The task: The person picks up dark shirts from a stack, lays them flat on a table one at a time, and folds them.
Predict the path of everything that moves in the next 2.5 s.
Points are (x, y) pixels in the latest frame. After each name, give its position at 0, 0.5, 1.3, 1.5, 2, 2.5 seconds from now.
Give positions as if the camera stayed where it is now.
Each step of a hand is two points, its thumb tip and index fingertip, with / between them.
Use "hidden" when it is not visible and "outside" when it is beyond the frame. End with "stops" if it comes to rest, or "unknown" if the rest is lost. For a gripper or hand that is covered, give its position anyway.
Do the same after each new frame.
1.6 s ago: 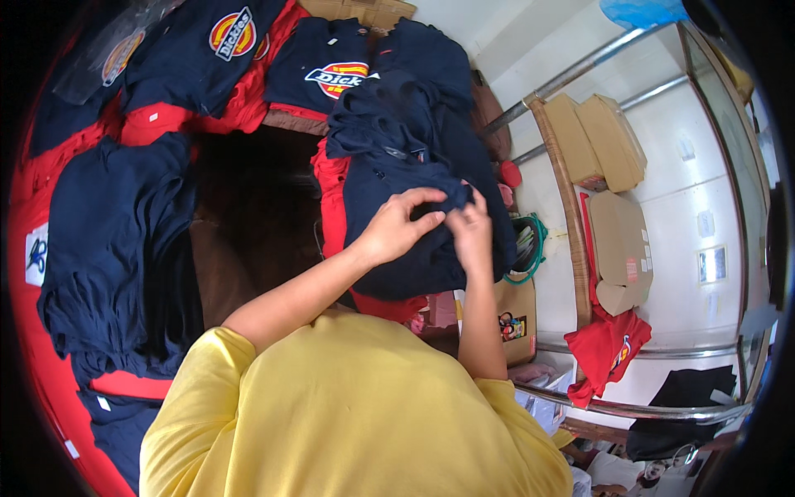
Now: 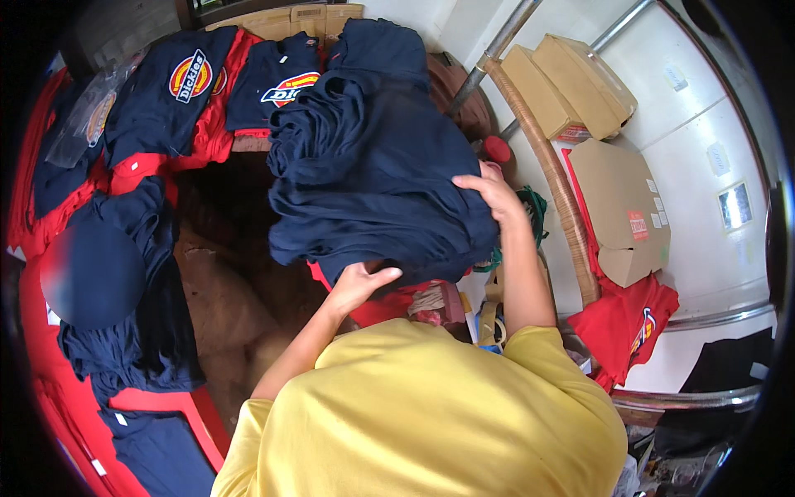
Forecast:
bundle of navy shirts: (379, 176) (384, 196) (342, 293) (311, 329) (125, 487) (133, 482)
left hand: (387, 269)/(382, 256) (279, 286)/(339, 260) (346, 434)/(291, 370) (336, 472)/(271, 424) outside outside
right hand: (451, 180)/(446, 162) (357, 242)/(370, 206) (458, 129)/(437, 125) (454, 98)/(429, 71) unknown

